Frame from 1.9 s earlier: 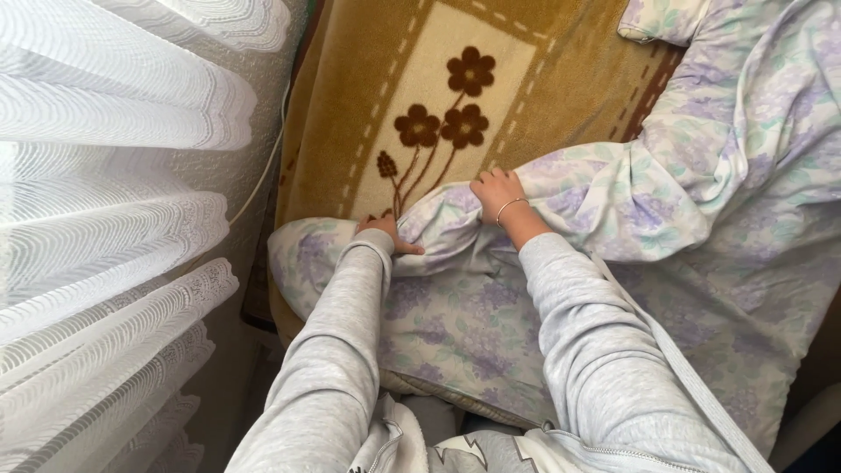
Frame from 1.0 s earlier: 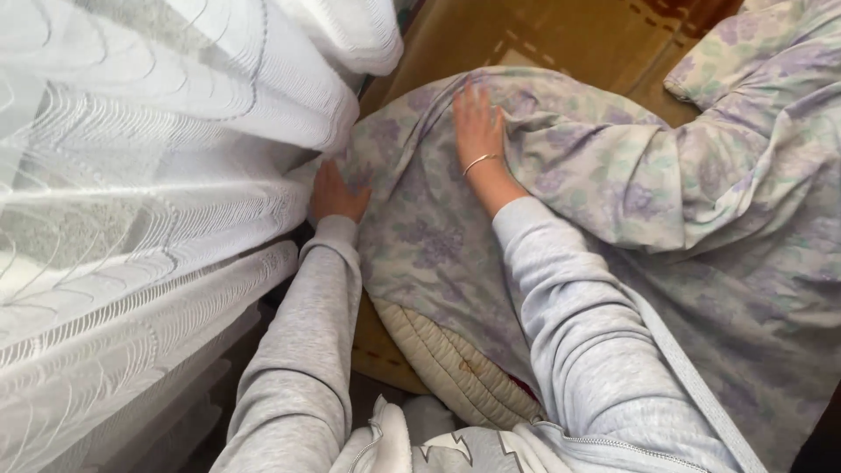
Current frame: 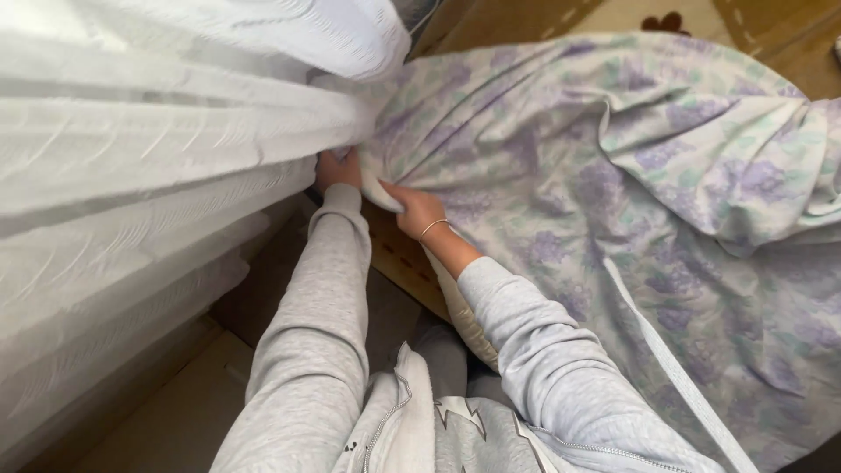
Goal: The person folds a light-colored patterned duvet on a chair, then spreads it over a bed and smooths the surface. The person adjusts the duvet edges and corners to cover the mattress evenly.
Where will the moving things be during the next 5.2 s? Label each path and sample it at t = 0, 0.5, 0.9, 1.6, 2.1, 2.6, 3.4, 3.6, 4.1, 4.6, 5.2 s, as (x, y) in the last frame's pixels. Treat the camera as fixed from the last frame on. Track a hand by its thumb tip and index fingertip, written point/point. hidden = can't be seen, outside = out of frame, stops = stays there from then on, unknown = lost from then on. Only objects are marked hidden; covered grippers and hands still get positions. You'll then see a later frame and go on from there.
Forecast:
white duvet with purple floral pattern: (644, 204) (631, 239) (630, 306) (593, 348) (590, 339) (563, 259) (590, 320) (590, 330) (644, 321) (644, 321) (695, 330)
left hand: (358, 145)/(327, 141) (396, 218)/(401, 183) (474, 282)/(490, 260) (432, 337)/(449, 304) (376, 269)/(404, 241) (373, 190)/(390, 177) (438, 282)/(470, 262) (485, 352)/(519, 340) outside/(591, 467) outside outside/(693, 462)
right hand: (404, 212)/(381, 182) (411, 283)/(420, 236) (483, 318)/(496, 294) (492, 400)/(509, 371) (412, 321)/(432, 280) (435, 262)/(419, 240) (471, 365)/(492, 339) (506, 422)/(534, 403) outside outside outside

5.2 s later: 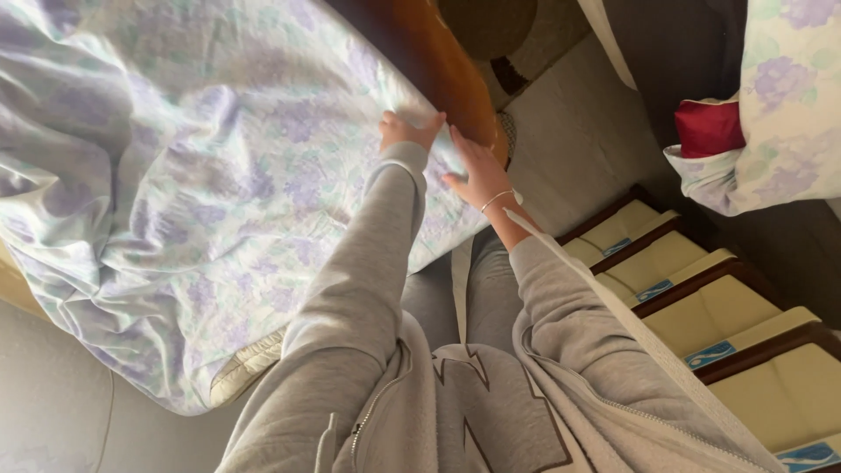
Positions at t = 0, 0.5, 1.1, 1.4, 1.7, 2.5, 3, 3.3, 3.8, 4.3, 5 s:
white duvet with purple floral pattern: (204, 177) (210, 188) (233, 176) (224, 188) (193, 191) (165, 137) stops
left hand: (444, 109)/(397, 118) (411, 46)/(397, 62) (464, 158)/(470, 114) (448, 189)/(441, 153) (434, 189)/(420, 150) (391, 140)/(346, 113) (288, 48)/(248, 32) (105, 43)/(94, 42) outside unknown
right hand: (445, 176)/(453, 124) (460, 124)/(455, 83) (501, 147)/(503, 113) (519, 162)/(507, 124) (523, 151)/(505, 114) outside (415, 132)/(425, 146) (398, 90)/(384, 118) unknown

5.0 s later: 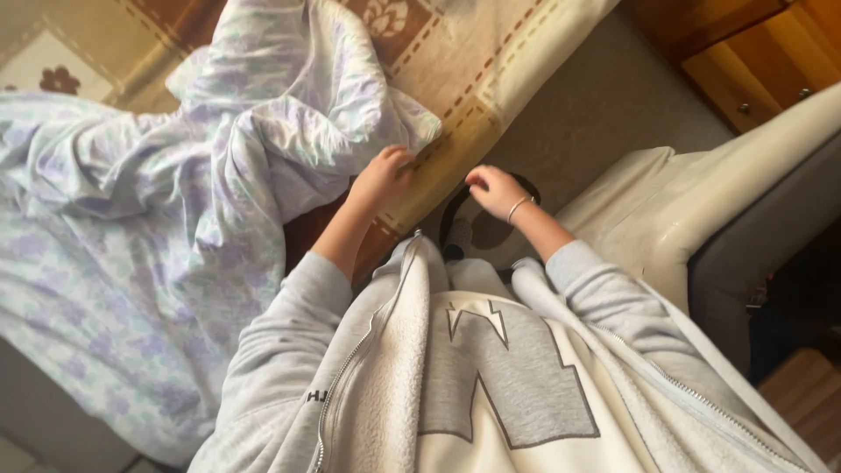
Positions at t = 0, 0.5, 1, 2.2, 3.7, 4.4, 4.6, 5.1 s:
white duvet with purple floral pattern: (184, 204) (184, 204) (235, 109) (312, 71) (288, 111) (288, 134) (299, 133) (308, 118)
left hand: (407, 175)/(412, 160) (385, 91)/(375, 65) (394, 125)/(354, 114) (463, 69)/(450, 69) (325, 186)/(348, 190) (398, 206)/(403, 214) (408, 189)/(421, 197) (402, 172)/(414, 170)
right hand: (471, 189)/(468, 180) (446, 117)/(443, 105) (406, 120)/(413, 95) (502, 9)/(493, 0) (392, 180)/(352, 185) (424, 171)/(401, 196) (437, 163)/(410, 179) (410, 168)/(385, 177)

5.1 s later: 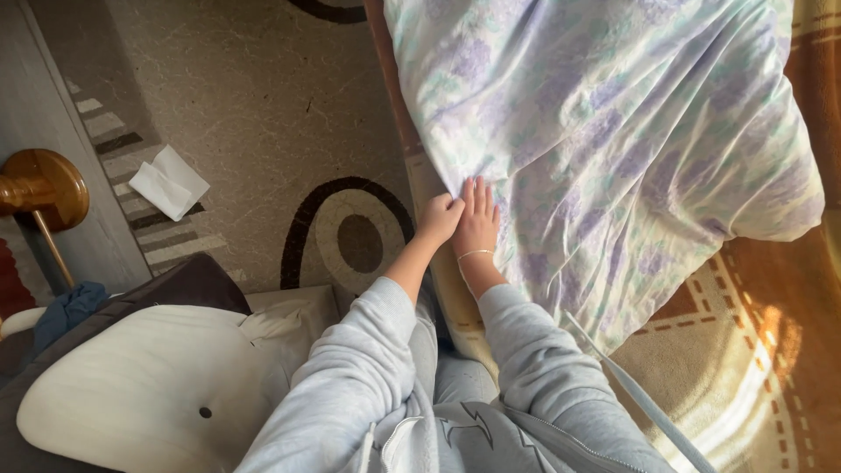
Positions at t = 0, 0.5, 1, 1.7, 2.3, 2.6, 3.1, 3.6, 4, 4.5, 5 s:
white duvet with purple floral pattern: (598, 138) (590, 146) (567, 225) (538, 267) (534, 313) (561, 384) (557, 404) (542, 377) (578, 360) (664, 182) (692, 76)
left hand: (459, 206)/(453, 220) (429, 194)/(420, 196) (459, 306)/(453, 277) (495, 383)/(525, 355) (494, 391)/(521, 371) (498, 456)/(528, 441) outside/(519, 458) outside/(500, 444) outside/(548, 454) (663, 395)/(653, 373) (643, 294)/(635, 287)
right hand: (458, 215)/(468, 181) (442, 234)/(432, 207) (491, 338)/(502, 292) (514, 399)/(525, 361) (543, 376)/(535, 367) (553, 452)/(544, 443) outside/(542, 470) (533, 465)/(526, 455) outside/(568, 449) (678, 354)/(707, 338) (739, 236)/(761, 250)

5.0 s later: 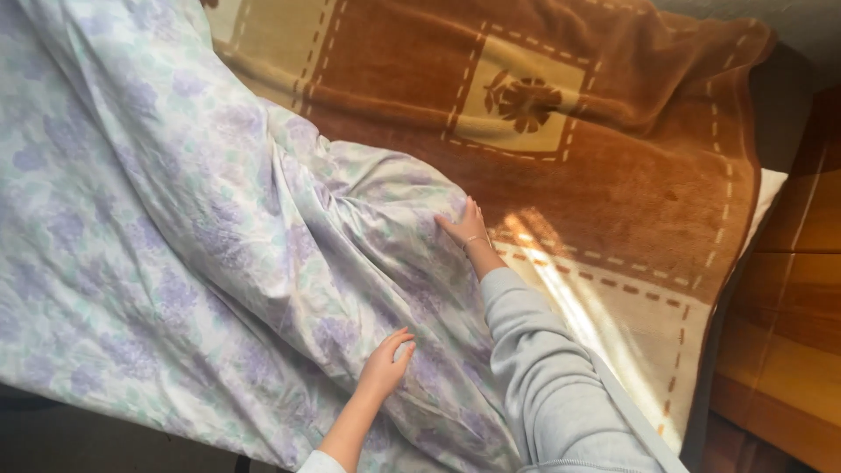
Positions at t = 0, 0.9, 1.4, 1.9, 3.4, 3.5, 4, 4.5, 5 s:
white duvet with purple floral pattern: (223, 243) (147, 271) (170, 293) (191, 274) (459, 104) (462, 93) (448, 113) (442, 127) (449, 137)
left hand: (411, 345)/(414, 337) (390, 313)/(379, 280) (414, 357)/(402, 325) (509, 208)/(499, 192) (621, 253)/(610, 233) (628, 246)/(609, 241) (627, 296)/(611, 251) (604, 283)/(582, 267) (605, 302)/(597, 290)
right hand: (436, 215)/(471, 194) (363, 229)/(398, 212) (387, 256)/(373, 215) (512, 219)/(494, 190) (782, 102)/(807, 51) (808, 76)/(837, 24) (715, 114)/(737, 93) (645, 144)/(666, 151) (649, 190)/(647, 194)

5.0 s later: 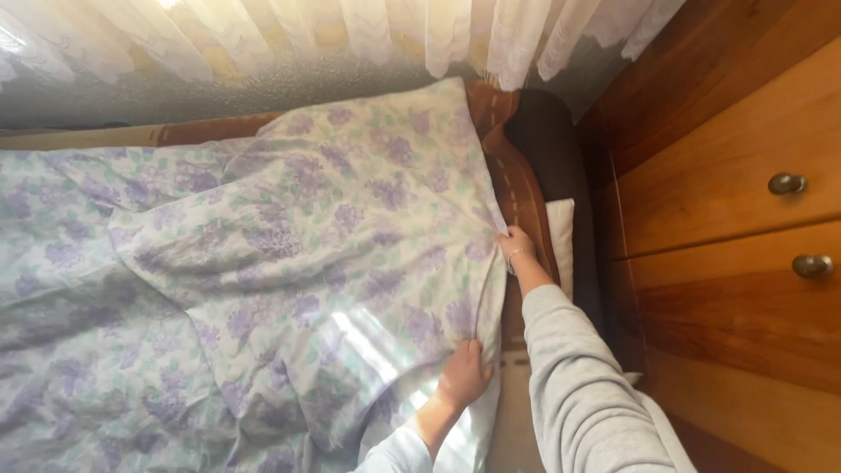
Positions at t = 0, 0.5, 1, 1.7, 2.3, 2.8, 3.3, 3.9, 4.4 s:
white duvet with purple floral pattern: (263, 289) (282, 332) (314, 451) outside outside outside stops
left hand: (490, 366)/(479, 357) (503, 421)/(485, 414) outside outside outside outside outside outside outside
right hand: (497, 232)/(502, 233) (482, 331)/(501, 331) outside outside outside outside outside outside outside

